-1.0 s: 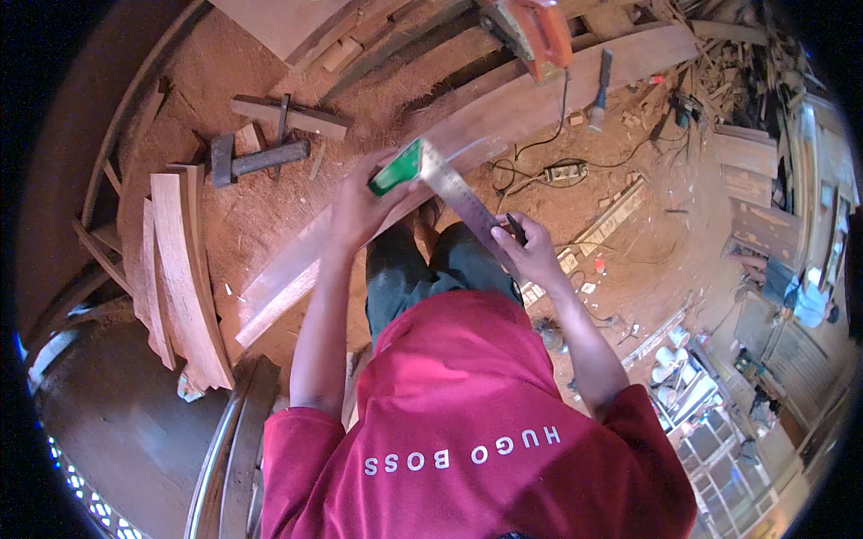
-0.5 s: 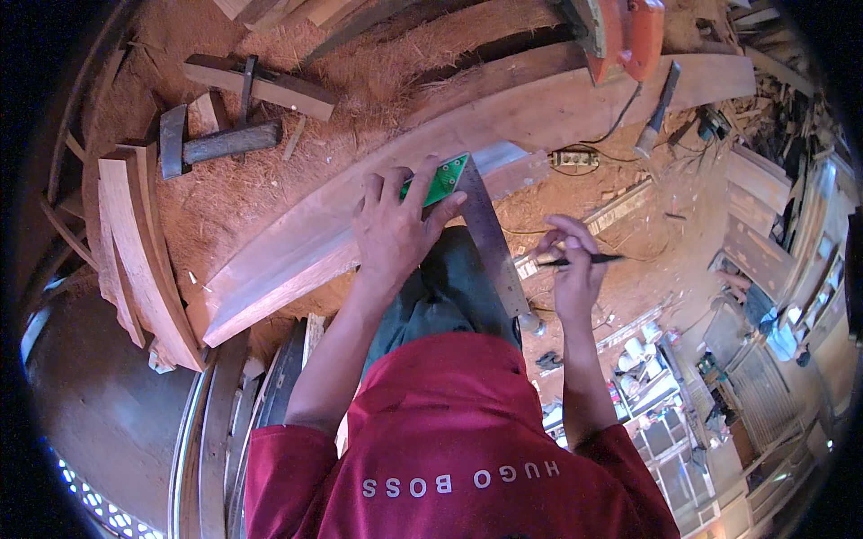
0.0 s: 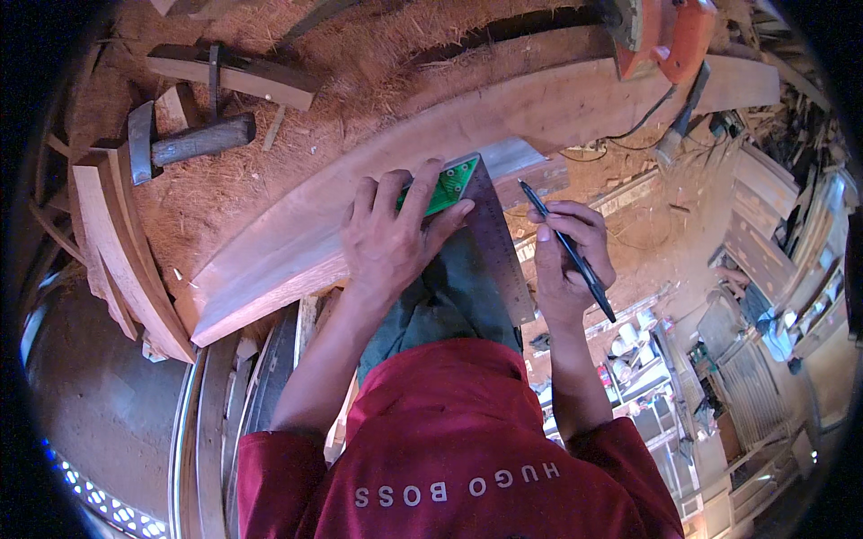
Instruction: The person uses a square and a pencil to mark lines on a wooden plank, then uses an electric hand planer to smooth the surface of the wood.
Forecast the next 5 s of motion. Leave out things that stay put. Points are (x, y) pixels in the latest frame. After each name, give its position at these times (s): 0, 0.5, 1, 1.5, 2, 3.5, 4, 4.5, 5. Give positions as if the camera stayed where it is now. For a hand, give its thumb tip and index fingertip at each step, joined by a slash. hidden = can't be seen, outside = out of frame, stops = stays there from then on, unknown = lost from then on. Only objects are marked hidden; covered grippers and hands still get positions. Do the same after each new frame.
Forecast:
try square with green handle: (483, 195) (482, 194) (481, 193) (481, 191) (482, 194) (213, 324) stops
black marking pen: (566, 249) (556, 250) (548, 251) (558, 273) (574, 291) (199, 283) (196, 295) (194, 296) (151, 291)
right hand: (537, 228)/(549, 217) (527, 227)/(534, 217) (519, 227)/(525, 219) (529, 251)/(534, 240) (549, 270)/(554, 260) (214, 308)/(218, 296) (209, 317)/(215, 305) (207, 320)/(213, 307) (168, 310)/(173, 298)

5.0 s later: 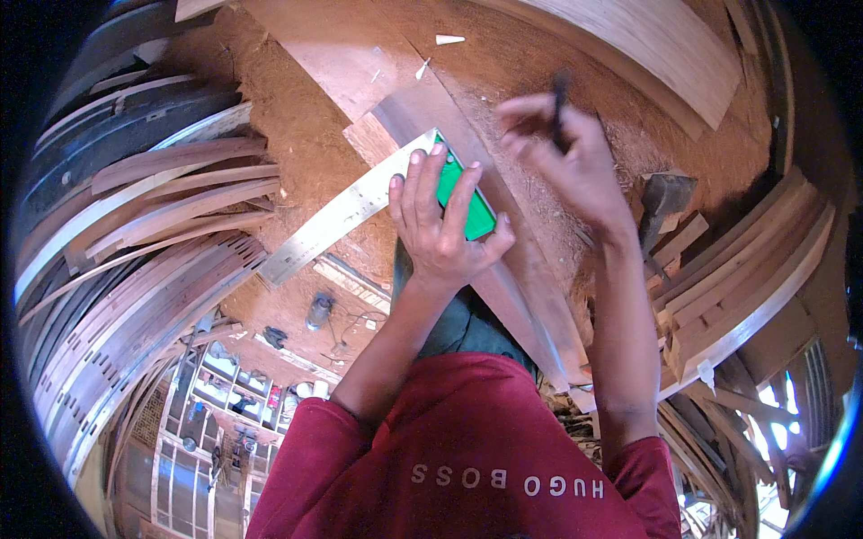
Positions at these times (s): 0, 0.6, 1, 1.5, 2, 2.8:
try square with green handle: (403, 162) (379, 186) (380, 184) (384, 184) (394, 168) (373, 183)
black marking pen: (558, 113) (370, 75) (385, 114) (408, 108) (455, 93) (480, 465)
left hand: (502, 212)/(475, 167) (506, 218)/(473, 176) (507, 216)/(473, 174) (503, 215)/(476, 171) (503, 214)/(475, 168) (345, 177)/(365, 198)
right hand: (511, 137)/(504, 125) (328, 132)/(353, 110) (351, 149)/(379, 129) (369, 136)/(412, 124) (415, 118)/(451, 109) (495, 481)/(487, 459)

